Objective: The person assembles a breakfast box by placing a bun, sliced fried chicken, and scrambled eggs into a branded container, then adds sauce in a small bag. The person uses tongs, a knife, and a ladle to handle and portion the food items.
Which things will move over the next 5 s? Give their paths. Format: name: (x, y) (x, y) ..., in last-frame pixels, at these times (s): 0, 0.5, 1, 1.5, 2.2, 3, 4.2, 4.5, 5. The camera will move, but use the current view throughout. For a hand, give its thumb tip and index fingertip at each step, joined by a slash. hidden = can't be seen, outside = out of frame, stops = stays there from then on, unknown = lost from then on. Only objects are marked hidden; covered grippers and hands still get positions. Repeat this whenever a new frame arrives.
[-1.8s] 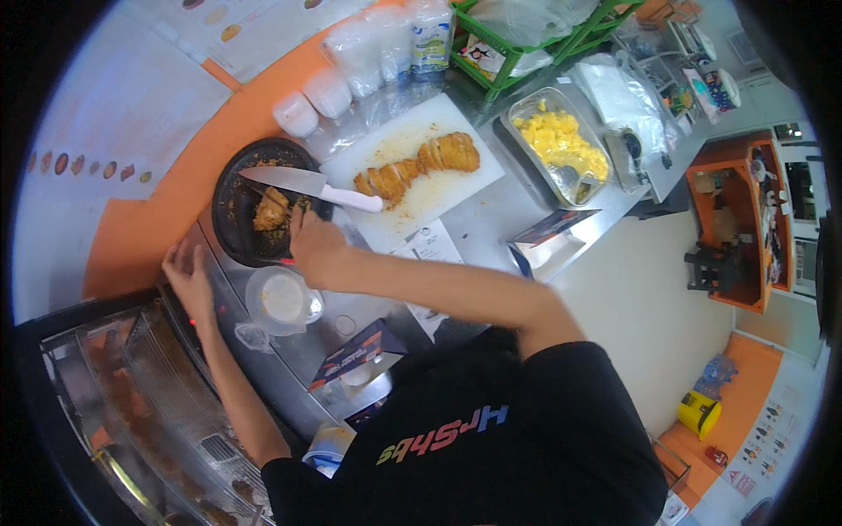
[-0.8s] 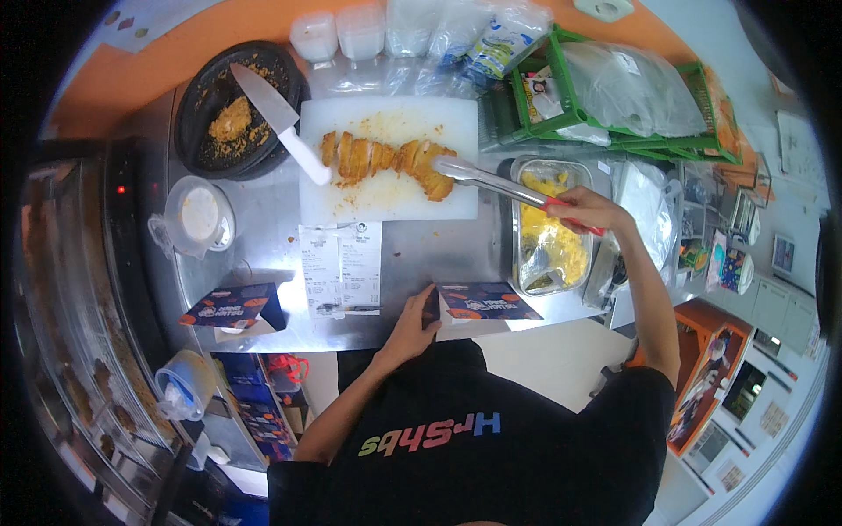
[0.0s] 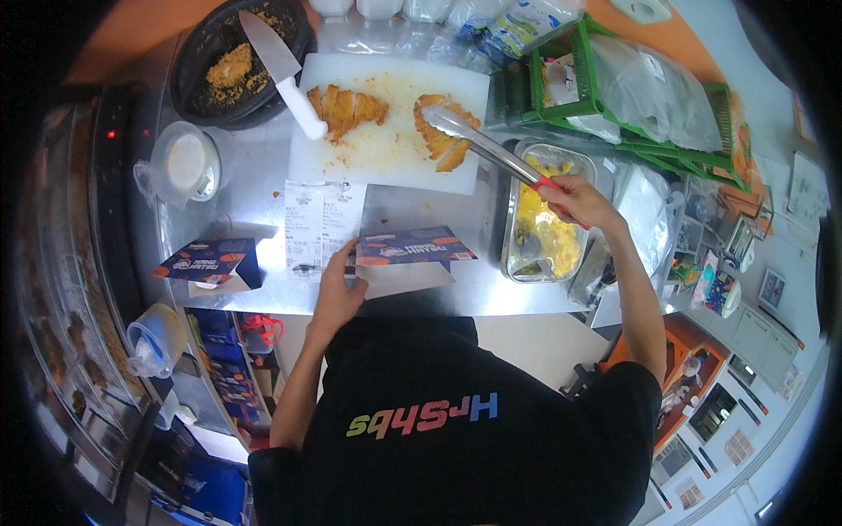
red-handled metal tongs: (500, 158) (521, 235) (461, 274) (472, 293) (506, 310) (484, 314) (430, 134) (408, 128) (484, 147)
blue branded takeaway box: (408, 258) (407, 254) (408, 241) (410, 257) (402, 266) (398, 260) stops
larger sliced fried chicken cutlet: (446, 130) (459, 221) (419, 250) (438, 258) (415, 252) (413, 246) (434, 248) stops
smaller sliced fried chicken cutlet: (349, 109) (349, 109) (349, 109) (349, 109) (349, 109) (349, 109) (349, 109) (330, 104) (376, 110)
left hand: (360, 278)/(355, 238) (391, 223)/(387, 207) (388, 180)/(383, 184) (373, 227)/(370, 227) (370, 263)/(378, 247) (354, 274)/(367, 250) (317, 124)/(291, 112) (309, 120)/(288, 114) (199, 297)/(190, 292)
right hand: (540, 189)/(553, 206) (580, 295)/(584, 296) (505, 311)/(515, 294) (497, 339)/(524, 331) (518, 369)/(546, 363) (499, 369)/(517, 372) (464, 154)/(494, 171) (448, 146)/(478, 162) (534, 195)/(548, 207)

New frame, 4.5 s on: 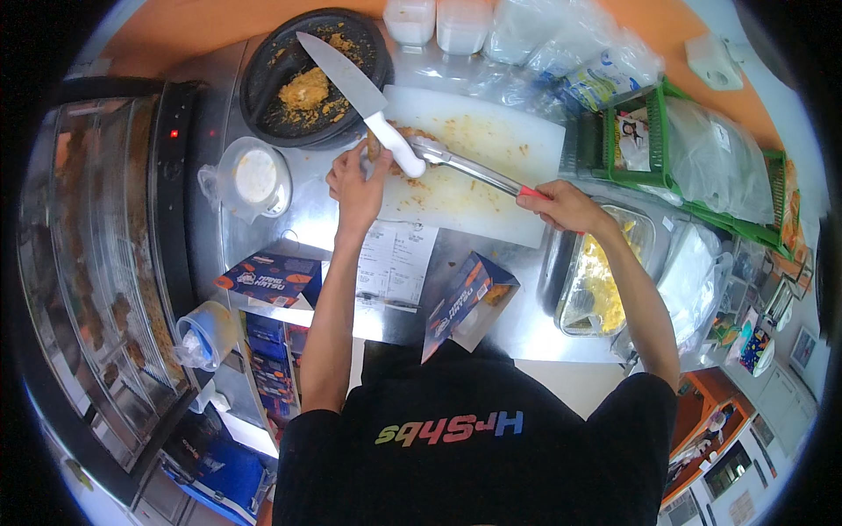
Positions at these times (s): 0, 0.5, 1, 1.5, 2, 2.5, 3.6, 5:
red-handled metal tongs: (484, 175) (555, 208) (306, 300) (334, 297) (323, 308) (530, 156) (263, 318) (354, 186)
blue branded takeaway box: (272, 283) (272, 283) (306, 258) (326, 253) (319, 266) (316, 272) (320, 269) (324, 270)
smaller sliced fried chicken cutlet: (410, 146) (466, 166) (241, 318) (289, 324) (318, 289) stops
left hand: (386, 155)/(364, 143) (263, 313)/(253, 307) (333, 292)/(304, 298) (348, 300)/(297, 292) (335, 301)/(292, 304) (349, 313)/(335, 294) (357, 317)/(355, 301) (356, 318)/(354, 305)
right hand: (521, 199)/(547, 218) (596, 261)/(607, 274) (343, 320)/(366, 295) (351, 307)/(362, 274) (351, 373)/(391, 331) (594, 159)/(588, 101) (271, 369)/(239, 305) (430, 217)/(359, 122)

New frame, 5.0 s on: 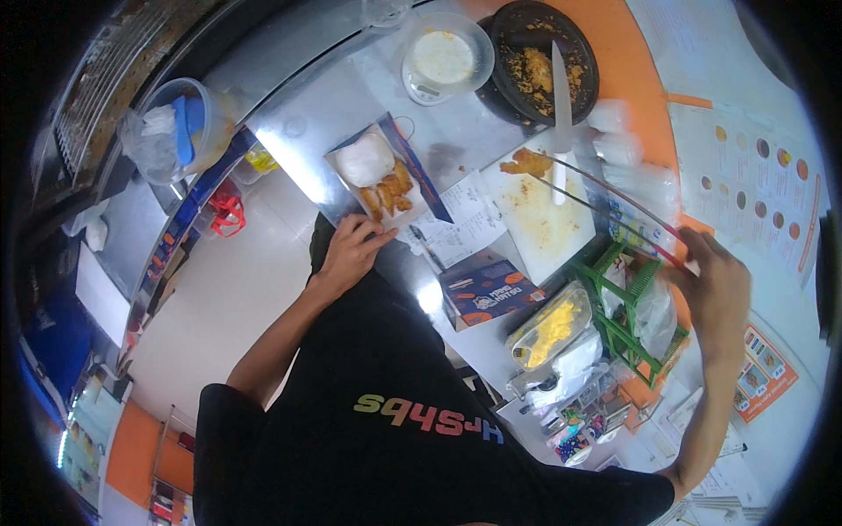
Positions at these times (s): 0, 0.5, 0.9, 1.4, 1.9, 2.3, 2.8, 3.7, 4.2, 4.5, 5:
red-handled metal tongs: (616, 210) (492, 237) (604, 260) (568, 245) stops
blue branded takeaway box: (384, 178) (388, 171) (388, 179) (397, 158) stops
smaller sliced fried chicken cutlet: (388, 192) (391, 194) (402, 199) (407, 178) stops
clear plastic bag with packed order: hidden hidden hidden hidden hidden hidden (514, 491) (514, 491) (514, 491) (514, 485) (511, 512)
left hand: (377, 243)/(396, 232) (371, 239)/(389, 231) (379, 230)/(390, 222) (397, 253)/(412, 237) (450, 276)/(469, 246) (445, 275)/(471, 252) (362, 342)/(362, 341) (438, 374)/(441, 364) (491, 428)/(498, 422) (455, 440)/(454, 432) (460, 452)/(461, 444)
right hand: (667, 276)/(683, 234) (534, 286)/(561, 260) (582, 301)/(601, 297) (533, 306)/(541, 303) (482, 324)/(480, 322) (445, 358)/(438, 349) (312, 360)/(309, 347) (438, 455)/(435, 450) (484, 476)/(483, 477) (516, 491)/(512, 490) (501, 518)/(501, 515)

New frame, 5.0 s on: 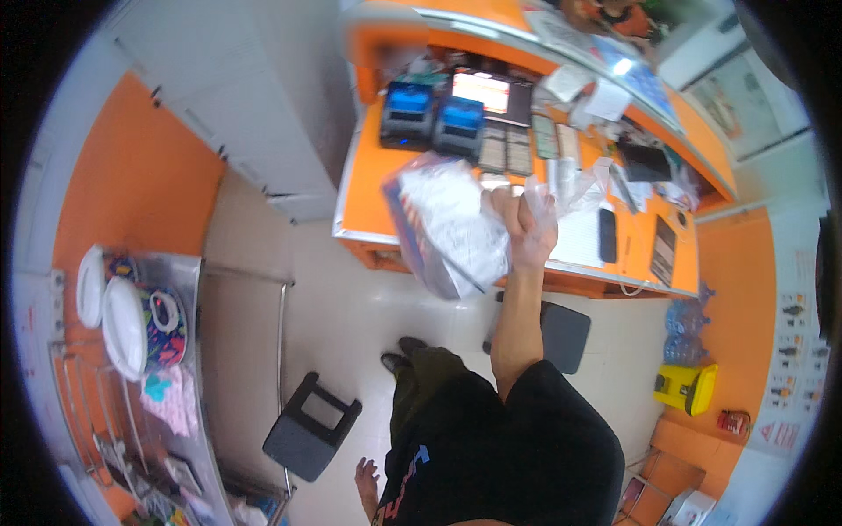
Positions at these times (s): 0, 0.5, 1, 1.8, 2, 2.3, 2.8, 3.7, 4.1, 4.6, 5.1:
clear plastic bag with packed order: (450, 226) (646, 261) (711, 119) hidden hidden hidden hidden hidden hidden hidden hidden
left hand: (372, 464)/(365, 456) (356, 393)/(355, 384) (402, 318)/(398, 317) (416, 421)/(423, 417) (444, 437)/(435, 436) (438, 466)/(425, 466) outside outside outside stops
right hand: (543, 202)/(523, 216) (718, 207)/(697, 218) (752, 102)/(742, 113) (662, 23)/(667, 24) (566, 53)/(567, 41) (420, 343)/(405, 343) (344, 429)/(344, 422) outside outside outside outside

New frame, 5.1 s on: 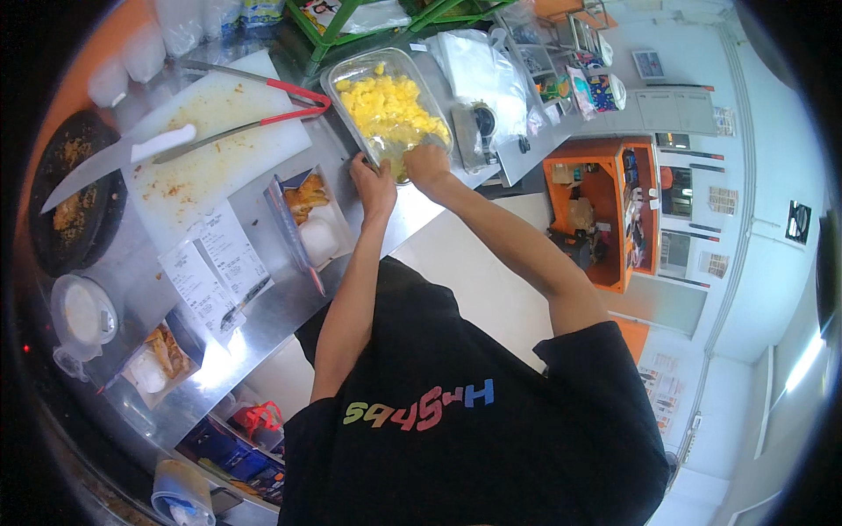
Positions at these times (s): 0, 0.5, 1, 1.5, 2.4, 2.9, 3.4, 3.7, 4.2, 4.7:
small metal ladle: (429, 143) (397, 161) (409, 165) (403, 175) (397, 170) (395, 171) (414, 172) (360, 197) (333, 196) (401, 163)
scoop of scrambled egg: hidden hidden hidden (384, 174) (381, 171) (382, 167) (411, 168) (354, 200) (322, 213) (322, 209)
left hand: (386, 160)/(362, 153) (374, 162)/(352, 157) (376, 164)/(357, 156) (369, 156)/(352, 168) (361, 166)/(355, 175) (368, 163)/(345, 171) (371, 160)/(360, 169) (361, 261)/(342, 242) (350, 272)/(345, 239) (370, 178)/(349, 165)
right hand: (412, 165)/(415, 165) (400, 183)/(402, 185) (407, 175)/(405, 183) (410, 179)/(402, 189) (405, 181)/(404, 184) (409, 174)/(407, 189) (442, 180)/(432, 193) (400, 204)/(391, 205) (362, 220)/(353, 206) (420, 164)/(415, 171)

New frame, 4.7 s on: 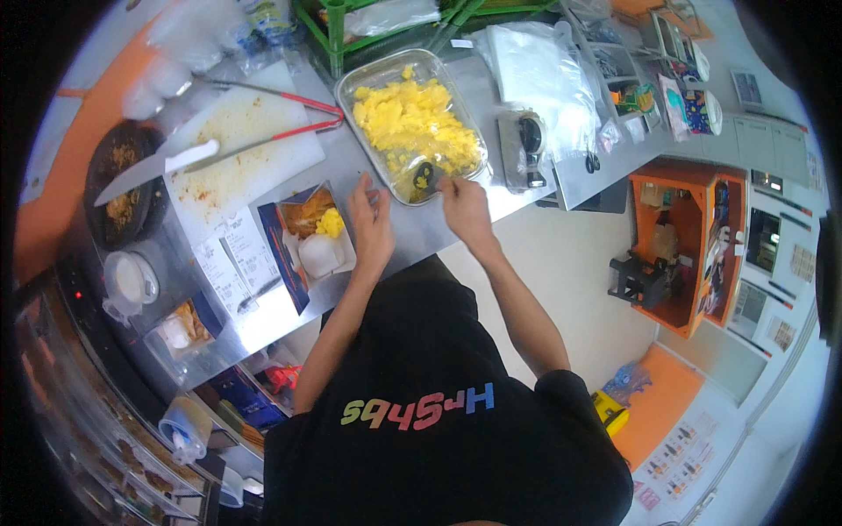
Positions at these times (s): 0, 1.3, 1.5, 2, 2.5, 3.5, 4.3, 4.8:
small metal ladle: (426, 178) (427, 139) (419, 151) (421, 155) (418, 183) (415, 195) (421, 188) (424, 207)
scoop of scrambled egg: hidden hidden hidden hidden hidden (402, 185) (418, 185) (422, 204)
left hand: (384, 194)/(368, 177) (385, 166)/(358, 141) (388, 162)/(361, 138) (382, 167)/(361, 152) (390, 177)/(369, 162) (388, 167)/(377, 168) (388, 168)/(372, 175) (318, 355)/(326, 336)
right hand: (445, 182)/(443, 187) (424, 160)/(417, 175) (428, 168)/(423, 181) (435, 175)/(443, 180) (417, 201)/(418, 205) (425, 203)/(417, 210) (449, 207)/(435, 215) (460, 236)/(454, 248)

